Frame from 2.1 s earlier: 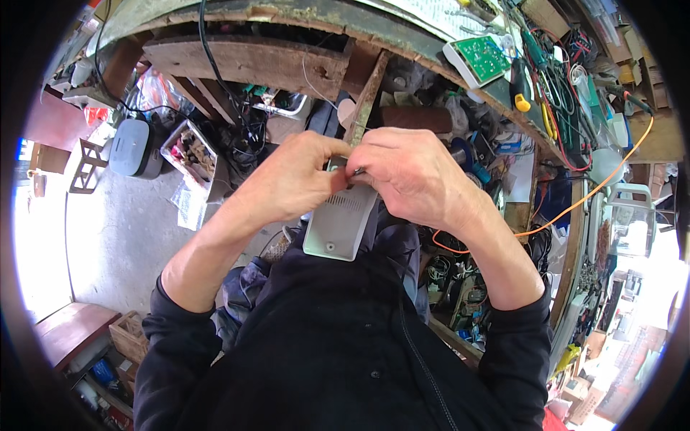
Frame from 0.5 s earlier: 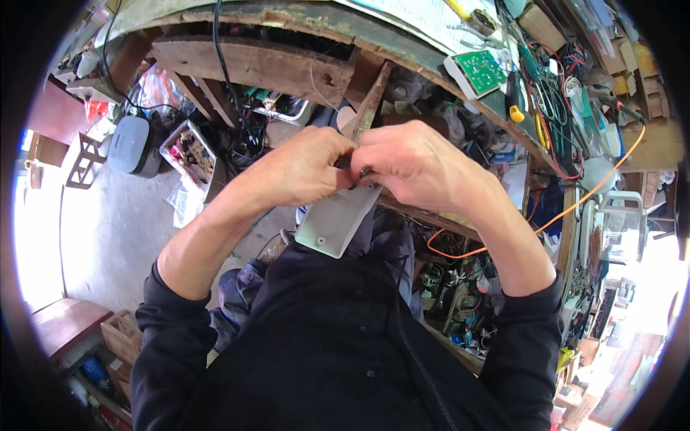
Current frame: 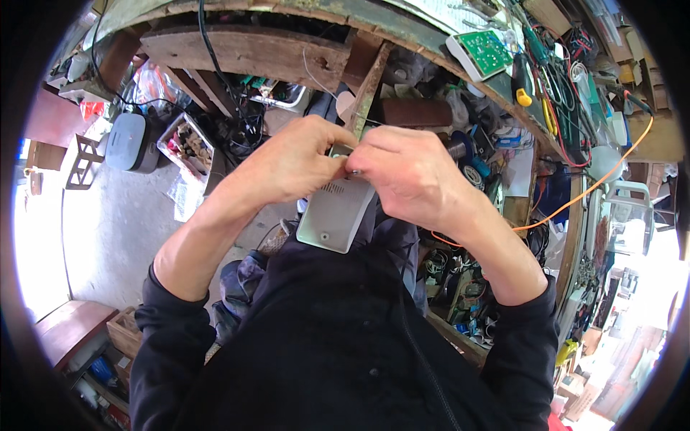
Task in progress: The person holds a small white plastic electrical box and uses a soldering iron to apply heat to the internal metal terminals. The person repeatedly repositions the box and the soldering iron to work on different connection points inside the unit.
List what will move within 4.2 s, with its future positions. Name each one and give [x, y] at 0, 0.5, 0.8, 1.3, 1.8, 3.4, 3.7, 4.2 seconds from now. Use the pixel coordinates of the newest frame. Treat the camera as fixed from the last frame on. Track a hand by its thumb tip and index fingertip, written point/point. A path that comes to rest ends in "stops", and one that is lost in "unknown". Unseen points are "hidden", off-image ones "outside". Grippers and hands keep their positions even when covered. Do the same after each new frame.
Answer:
white plastic electrical box shell: [337, 203] [345, 201] [345, 202] [334, 195] [333, 199] [350, 177] stops
metal tweezers: [356, 171] [400, 167] [395, 158] [375, 159] [366, 163] [431, 152] [427, 155] [420, 134]
left hand: [349, 167]/[355, 159] [352, 165]/[358, 161] [353, 166]/[357, 158] [354, 171]/[356, 156] [358, 172]/[350, 159] [358, 143]/[355, 154] [365, 145]/[358, 154] [353, 151]/[350, 153]
right hand: [372, 178]/[370, 172] [385, 165]/[391, 159] [377, 168]/[383, 158] [378, 169]/[372, 161] [372, 168]/[373, 161] [412, 151]/[421, 144] [405, 156]/[415, 148] [418, 140]/[412, 131]

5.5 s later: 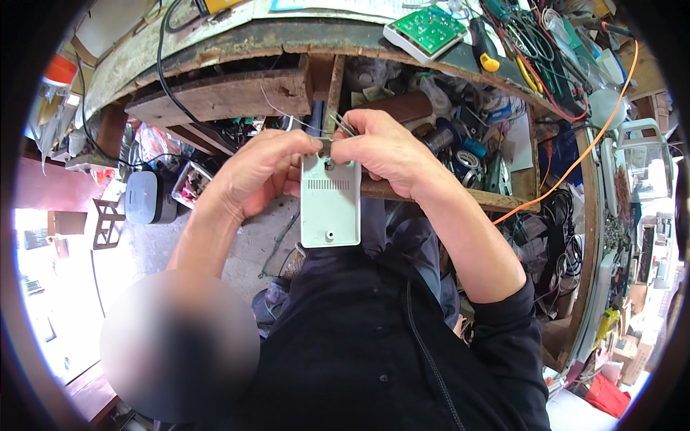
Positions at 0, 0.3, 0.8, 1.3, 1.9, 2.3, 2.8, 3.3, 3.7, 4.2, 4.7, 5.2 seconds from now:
white plastic electrical box shell: [330, 193] [327, 190] [331, 190] [334, 190] [333, 194] [328, 192] [327, 192] [324, 193] [306, 187] [302, 181] stops
metal tweezers: [345, 126] [344, 126] [340, 127] [342, 126] [344, 125] [341, 124] [340, 126] [341, 122] [329, 117] [322, 111] [330, 108] [332, 111]
left hand: [312, 140]/[324, 149] [311, 132]/[326, 148] [310, 135]/[324, 157] [314, 136]/[329, 153] [312, 143]/[324, 162] [310, 137]/[322, 160] [304, 137]/[320, 155] [306, 143]/[316, 156] [310, 162]/[321, 154] [312, 152]/[312, 150] stops
right hand: [334, 156]/[337, 150] [334, 157]/[335, 146] [335, 158]/[333, 148] [338, 158]/[337, 148] [331, 160]/[333, 151] [331, 159]/[333, 152] [329, 160]/[330, 153] [328, 161]/[333, 155] [318, 151]/[326, 148] [313, 146]/[323, 142] stops

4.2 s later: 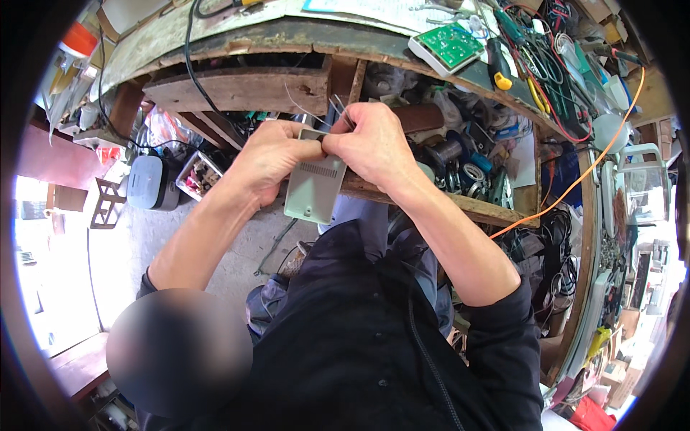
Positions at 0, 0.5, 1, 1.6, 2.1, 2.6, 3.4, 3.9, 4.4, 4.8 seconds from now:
metal tweezers: [342, 112] [349, 111] [351, 114] [362, 124] [364, 130] [366, 136] stops
left hand: [329, 150]/[328, 149] [334, 152]/[330, 148] [331, 151]/[330, 150] [330, 153]/[334, 152] [331, 156]/[331, 155] [330, 154]/[328, 154] [331, 157]/[327, 155] stops
right hand: [330, 145]/[339, 142] [329, 146]/[341, 143] [334, 145]/[340, 141] [345, 148]/[345, 149] [346, 156]/[341, 148] [349, 161]/[345, 152] [347, 165]/[343, 154] stops

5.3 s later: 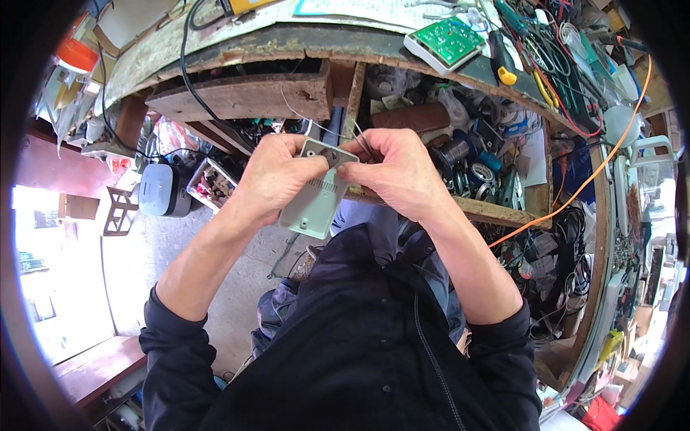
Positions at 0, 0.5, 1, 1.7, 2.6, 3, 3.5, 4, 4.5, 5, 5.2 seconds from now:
white plastic electrical box shell: [318, 189] [320, 185] [323, 183] [337, 174] [358, 191] [370, 173] [386, 170] [393, 170] [386, 167] [386, 169] [393, 171]
metal tweezers: [363, 142] [372, 133] [379, 135] [416, 200] [411, 147] [450, 129] hidden hidden hidden hidden hidden
gray and orange soldering iron: [629, 43] [629, 43] [629, 43] [629, 43] [629, 43] [629, 43] [629, 43] [628, 39] [651, 108] [613, 197] [607, 200]
left hand: [326, 164]/[330, 168] [319, 153]/[326, 159] [327, 165]/[328, 162] [345, 190]/[341, 199] [361, 158]/[367, 156] [376, 139]/[384, 137] [388, 139]/[396, 131] [394, 139]/[396, 127] [387, 135]/[394, 127] [392, 139]/[400, 131] [397, 142]/[402, 135]
right hand: [348, 172]/[343, 161] [347, 166]/[346, 155] [352, 168]/[345, 150] [393, 178]/[397, 159] [382, 153]/[379, 148] [447, 135]/[445, 138] [599, 54]/[598, 56] unknown

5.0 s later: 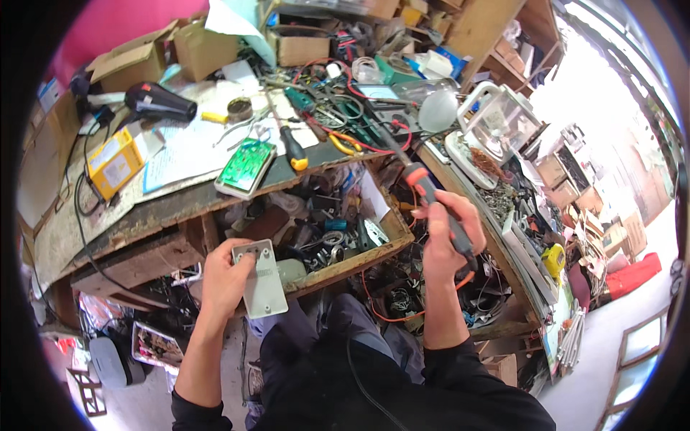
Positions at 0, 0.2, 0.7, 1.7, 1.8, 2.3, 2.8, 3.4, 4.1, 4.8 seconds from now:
white plastic electrical box shell: [260, 279] [265, 278] [267, 286] [239, 326] stops
gray and orange soldering iron: [428, 193] [428, 197] [373, 266] [288, 291] [283, 290] [267, 291] stops
left hand: [252, 256]/[255, 246] [256, 256]/[259, 248] [262, 262]/[265, 260] [219, 293]/[224, 301] [218, 293]/[225, 301] [220, 295]/[221, 297] [221, 295]/[223, 294] stops
right hand: [433, 203]/[438, 192] [432, 201]/[438, 191] [395, 254]/[394, 248] [288, 279]/[303, 279] [282, 278]/[296, 281] [266, 276]/[283, 282] [260, 277]/[275, 285] unknown

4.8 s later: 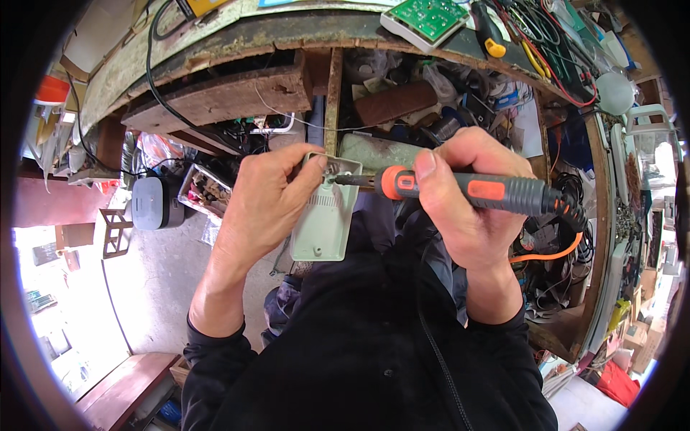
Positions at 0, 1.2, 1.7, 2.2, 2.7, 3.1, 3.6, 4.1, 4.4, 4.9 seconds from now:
gray and orange soldering iron: [448, 186] [449, 190] [441, 189] [429, 189] [425, 191] [425, 191] [432, 189] [479, 204] [449, 211] [440, 209]
right hand: [418, 157]/[433, 177] [418, 160]/[433, 181] [408, 160]/[425, 181] [394, 163]/[416, 179] [392, 160]/[409, 177] [391, 159]/[408, 177] [399, 159]/[415, 177] [448, 164]/[460, 181] [420, 176]/[439, 189] [409, 175]/[427, 189]

